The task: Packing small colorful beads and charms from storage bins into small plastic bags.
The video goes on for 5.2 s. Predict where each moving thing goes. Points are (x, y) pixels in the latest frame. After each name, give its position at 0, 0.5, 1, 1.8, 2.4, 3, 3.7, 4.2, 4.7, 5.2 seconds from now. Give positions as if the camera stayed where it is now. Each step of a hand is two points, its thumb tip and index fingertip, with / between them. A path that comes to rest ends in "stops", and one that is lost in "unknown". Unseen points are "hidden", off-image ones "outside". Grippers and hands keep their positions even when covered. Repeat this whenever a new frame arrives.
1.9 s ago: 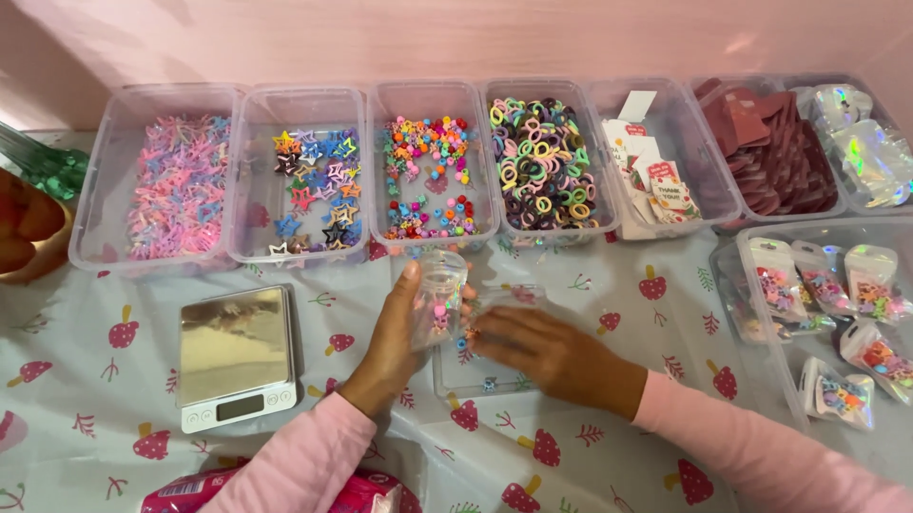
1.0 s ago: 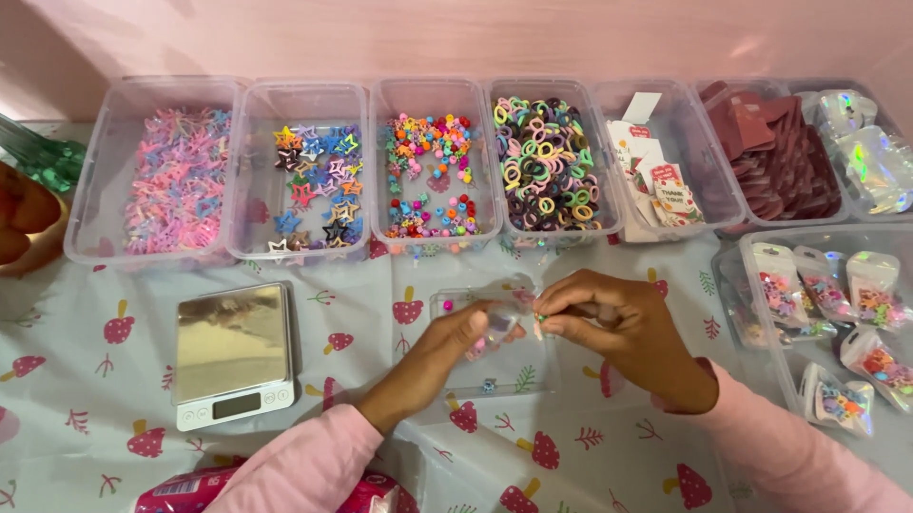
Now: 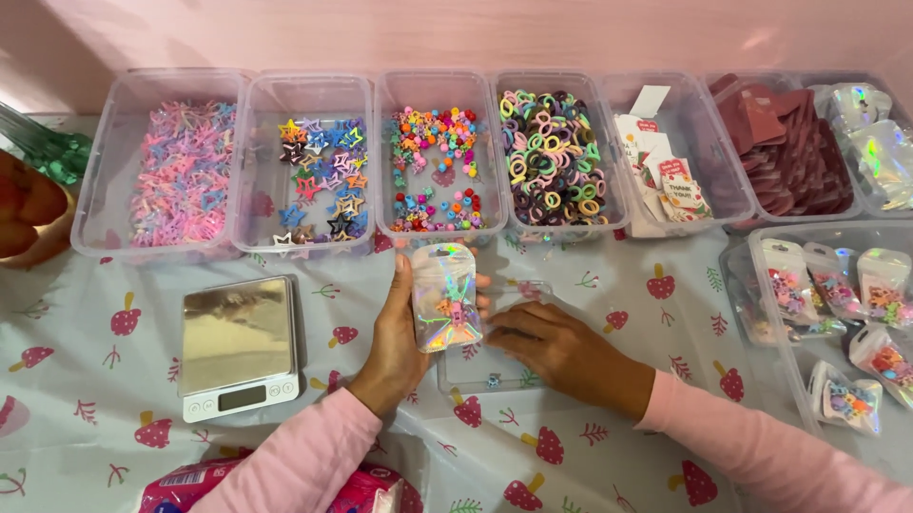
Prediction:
holographic zip pouch: (445, 298) (456, 300) (499, 326) (448, 298) (487, 313) (462, 297) (468, 304) (423, 282) (427, 283) (459, 314)
small blue flower charm: (494, 379) (494, 379) (494, 379) (513, 330) (528, 290) hidden hidden hidden hidden hidden
left hand: (397, 257)/(470, 251) (423, 267)/(482, 259) (482, 305)/(530, 303) (409, 258)/(477, 266) (461, 286)/(499, 278) (429, 265)/(485, 259) (454, 269)/(492, 275) (382, 244)/(442, 244) (392, 245)/(452, 246) (437, 267)/(480, 266)
right hand: (502, 347)/(487, 341) (520, 328)/(521, 330) (534, 321)/(533, 313) (510, 362)/(501, 372) (548, 300)/(537, 292) (530, 304)/(519, 295) (515, 306)/(502, 300) (483, 307)/(467, 302) (463, 317)/(450, 320) (451, 282)/(444, 278)

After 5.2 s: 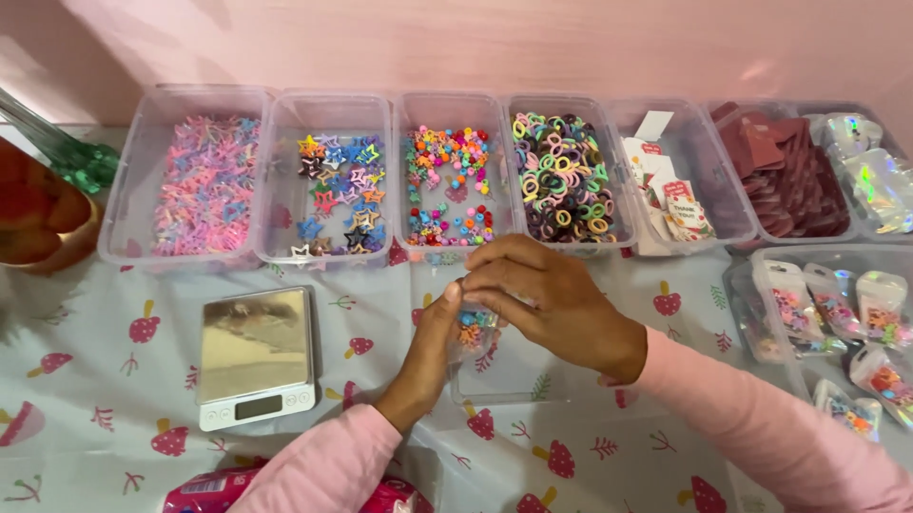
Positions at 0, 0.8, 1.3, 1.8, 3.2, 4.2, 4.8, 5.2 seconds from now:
holographic zip pouch: (475, 325) (419, 278) (449, 290) (492, 332) (614, 259) (605, 279) (532, 332) (529, 335)
red and white thank-you sticker: hidden hidden hidden hidden (649, 182) (669, 149) (557, 298) (538, 319)
left hand: (455, 279)/(495, 278) (382, 255)/(431, 246) (421, 262)/(475, 265) (465, 293)/(527, 317) (601, 217)/(632, 234) (594, 236)/(630, 247) (520, 295)/(553, 302) (514, 298)/(562, 309)
right hand: (474, 293)/(468, 289) (480, 202)/(471, 211) (460, 228)/(458, 231) (532, 299)/(513, 285) (619, 223)/(608, 190) (692, 174)/(669, 152) (577, 292)/(568, 286) (558, 313)/(548, 305)

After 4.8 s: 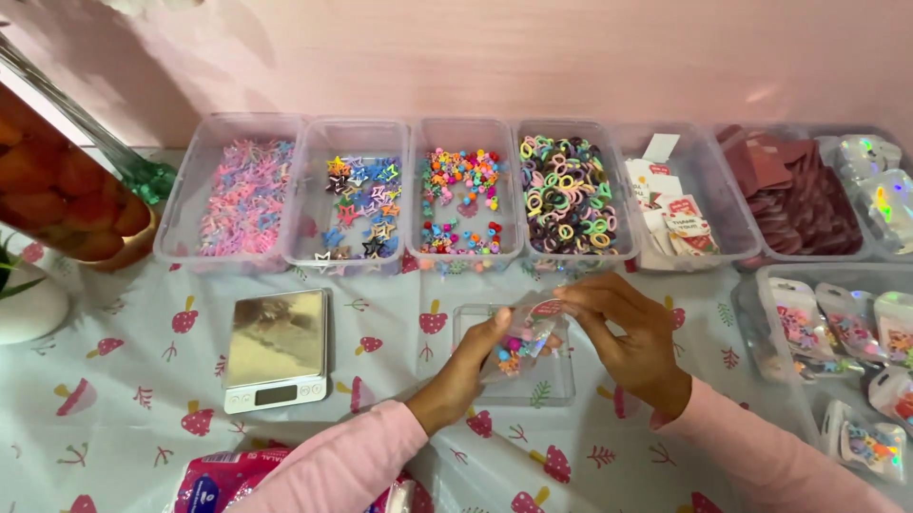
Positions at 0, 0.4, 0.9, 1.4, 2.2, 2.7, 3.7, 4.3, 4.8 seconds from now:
holographic zip pouch: (522, 342) (519, 347) (513, 347) (510, 355) (527, 343) (528, 345) (542, 327) (887, 307) (857, 326)
red and white thank-you sticker: (544, 309) (527, 329) (520, 331) hidden hidden hidden hidden hidden hidden
left hand: (511, 307)/(547, 316) (504, 309)/(554, 322) (496, 308)/(545, 335) (501, 310)/(542, 348) (534, 335)/(534, 324) (530, 335)/(529, 327) (486, 302)/(501, 295) (504, 324)/(514, 312) (507, 345)/(515, 336)
right hand: (562, 304)/(553, 297) (546, 324)/(537, 316) (544, 328)/(532, 310) (536, 339)/(524, 334) (549, 333)/(537, 310) (548, 331)/(541, 298) (558, 307)/(552, 280) outside outside

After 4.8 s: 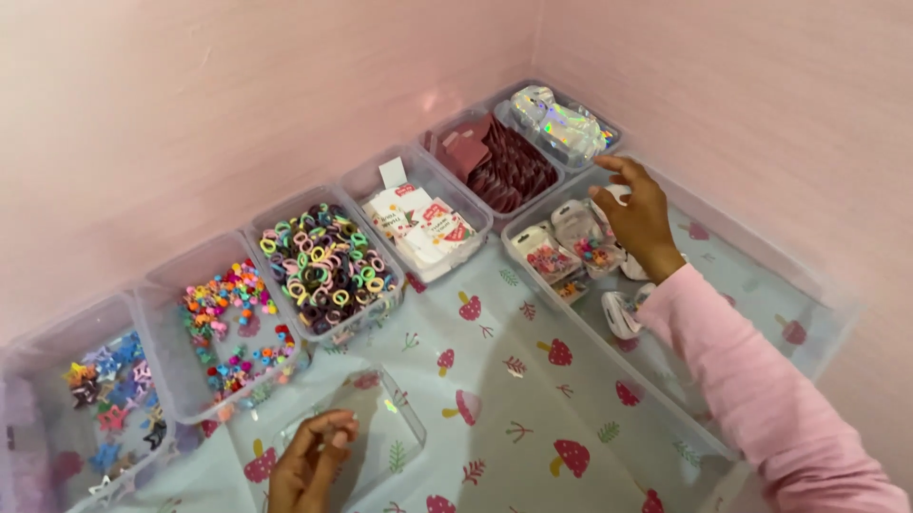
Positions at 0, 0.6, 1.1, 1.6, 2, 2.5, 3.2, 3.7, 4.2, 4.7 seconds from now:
holographic zip pouch: hidden (563, 119) (551, 129) (432, 172) (312, 376) (328, 413) (312, 434) (298, 441) (315, 438) (323, 431)
left hand: (338, 434)/(347, 417) (376, 401)/(383, 393) (489, 251)/(478, 224) (428, 255)/(402, 220) (311, 364)/(280, 333) (313, 414)/(304, 368) (301, 410)/(307, 412) (265, 427)/(342, 394) (299, 433)/(358, 407) (316, 427)/(357, 426)
right hand: (593, 188)/(595, 160) (550, 149)/(545, 137) (557, 154)/(551, 144) (451, 178)/(445, 157) (321, 338)/(311, 321) (346, 364)/(348, 351) (334, 399)/(319, 405) (326, 432)/(324, 437) (327, 455)/(323, 455) (329, 452)/(319, 451)

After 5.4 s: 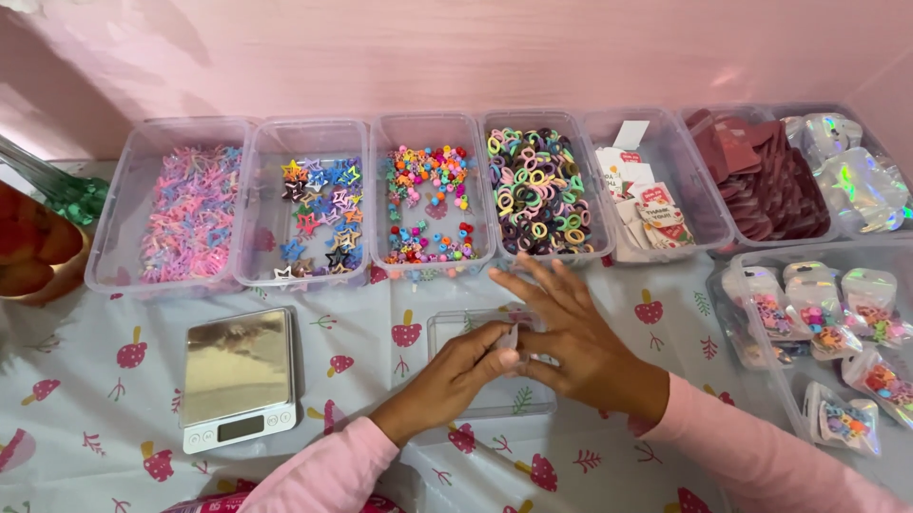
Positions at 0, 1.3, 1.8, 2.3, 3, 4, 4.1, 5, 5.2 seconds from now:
holographic zip pouch: (506, 346) (361, 269) (362, 265) (365, 268) (366, 267) (381, 268) (382, 269) (475, 329) (499, 350)
handful of colorful beads: hidden (428, 169) (423, 225) (416, 246) (430, 236) (494, 367) stops
left hand: (516, 350)/(508, 369) (342, 260)/(384, 242) (340, 256)/(385, 240) (341, 259)/(389, 243) (342, 258)/(390, 242) (358, 260)/(404, 243) (359, 260)/(407, 245) (463, 304)/(503, 294) (488, 325)/(523, 309)
right hand: (506, 363)/(506, 362) (442, 196)/(418, 167) (447, 229)/(430, 239) (437, 259)/(417, 263) (440, 261)/(426, 264) (508, 314)/(490, 309) (511, 303)/(495, 299) (531, 333)/(522, 320) (524, 336)/(510, 317)

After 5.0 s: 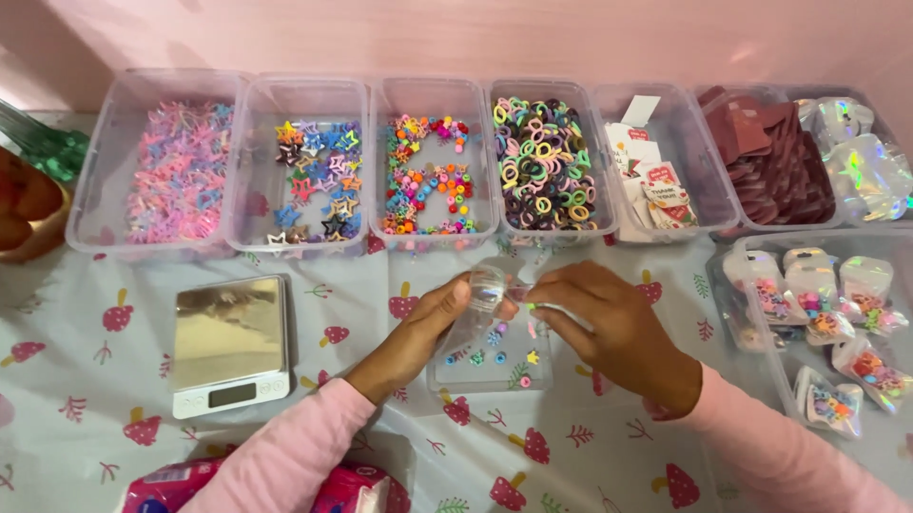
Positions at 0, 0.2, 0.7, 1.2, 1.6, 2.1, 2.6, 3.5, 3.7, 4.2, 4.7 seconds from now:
holographic zip pouch: (478, 306) (501, 328) (450, 291) (455, 295) (458, 296) (482, 311) (477, 311) (474, 309) (499, 348) (450, 291) (480, 314)
left hand: (467, 281)/(507, 272) (491, 303)/(527, 288) (431, 251)/(478, 260) (438, 255)/(487, 271) (445, 260)/(488, 275) (472, 283)/(515, 303) (458, 270)/(499, 286) (461, 271)/(502, 285) (498, 298)/(538, 327) (418, 251)/(480, 257) (470, 279)/(512, 285)
right hand: (535, 313)/(526, 299) (529, 315)/(517, 296) (527, 304)/(523, 298) (533, 297)/(535, 293) (519, 326)/(528, 329) (536, 328)/(519, 333) (523, 316)/(506, 306) (522, 332)/(507, 326) (527, 327)/(512, 316) (508, 342)/(498, 326) (522, 327)/(513, 323)

